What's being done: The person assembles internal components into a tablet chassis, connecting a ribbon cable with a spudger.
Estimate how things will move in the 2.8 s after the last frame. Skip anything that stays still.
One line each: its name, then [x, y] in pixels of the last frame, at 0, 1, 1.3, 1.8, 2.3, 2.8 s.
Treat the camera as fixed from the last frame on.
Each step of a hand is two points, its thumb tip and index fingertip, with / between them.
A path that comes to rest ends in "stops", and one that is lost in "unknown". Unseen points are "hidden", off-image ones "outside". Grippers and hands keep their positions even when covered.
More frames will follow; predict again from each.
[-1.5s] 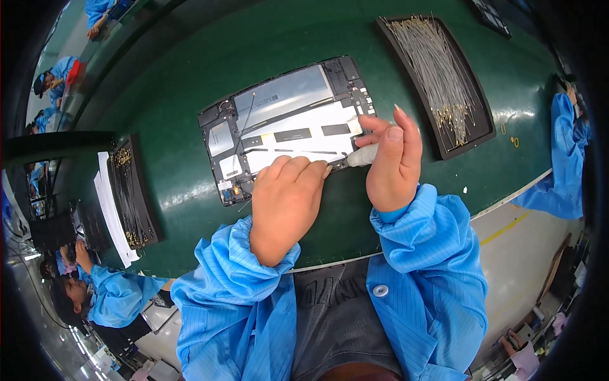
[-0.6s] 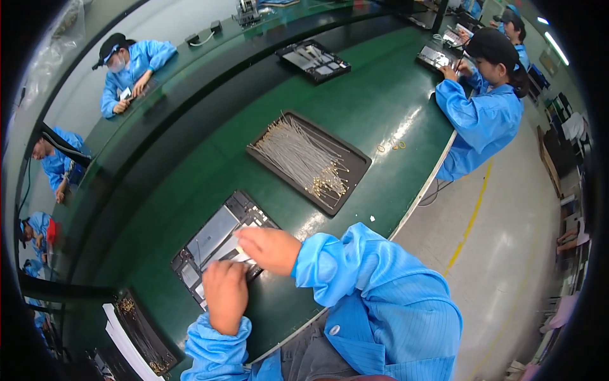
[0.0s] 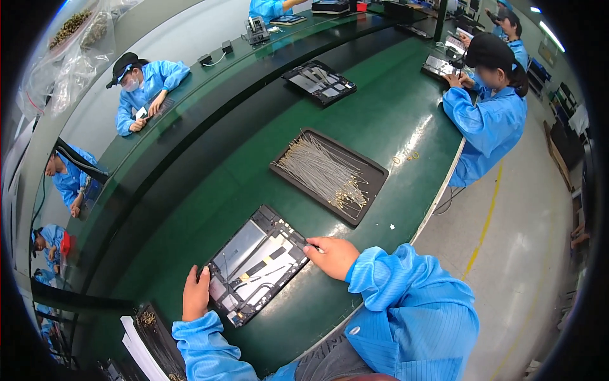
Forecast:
open tablet chassis: [257, 265] [271, 284] [269, 282] [272, 280] [278, 280] [278, 281]
left hand: [204, 269]/[196, 267] [230, 315]/[239, 314] [228, 313]/[234, 309] stops
right hand: [307, 250]/[311, 240] [315, 237]/[316, 237] [313, 237]/[315, 237] [317, 243]/[320, 236] [363, 260]/[355, 251] [364, 262]/[356, 254]

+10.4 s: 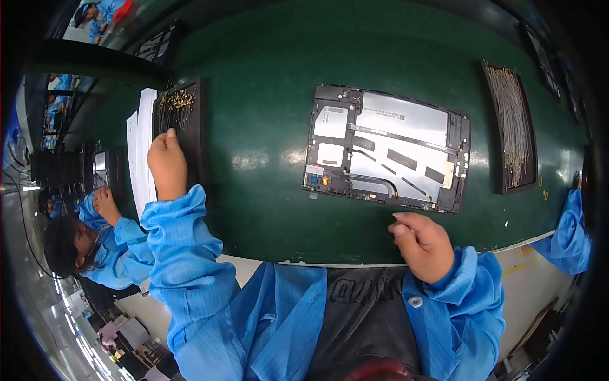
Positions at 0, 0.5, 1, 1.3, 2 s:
white-handled spudger: hidden hidden [400, 233] [392, 226] [393, 246]
left hand: [174, 135]/[171, 139] [186, 135]/[183, 135] [181, 149]/[179, 150] [226, 162]/[219, 158] [353, 220]/[361, 210]
right hand: [400, 233]/[399, 219] [392, 206]/[391, 195] [394, 199]/[391, 188] [375, 194]/[369, 181] [376, 217]/[363, 218]

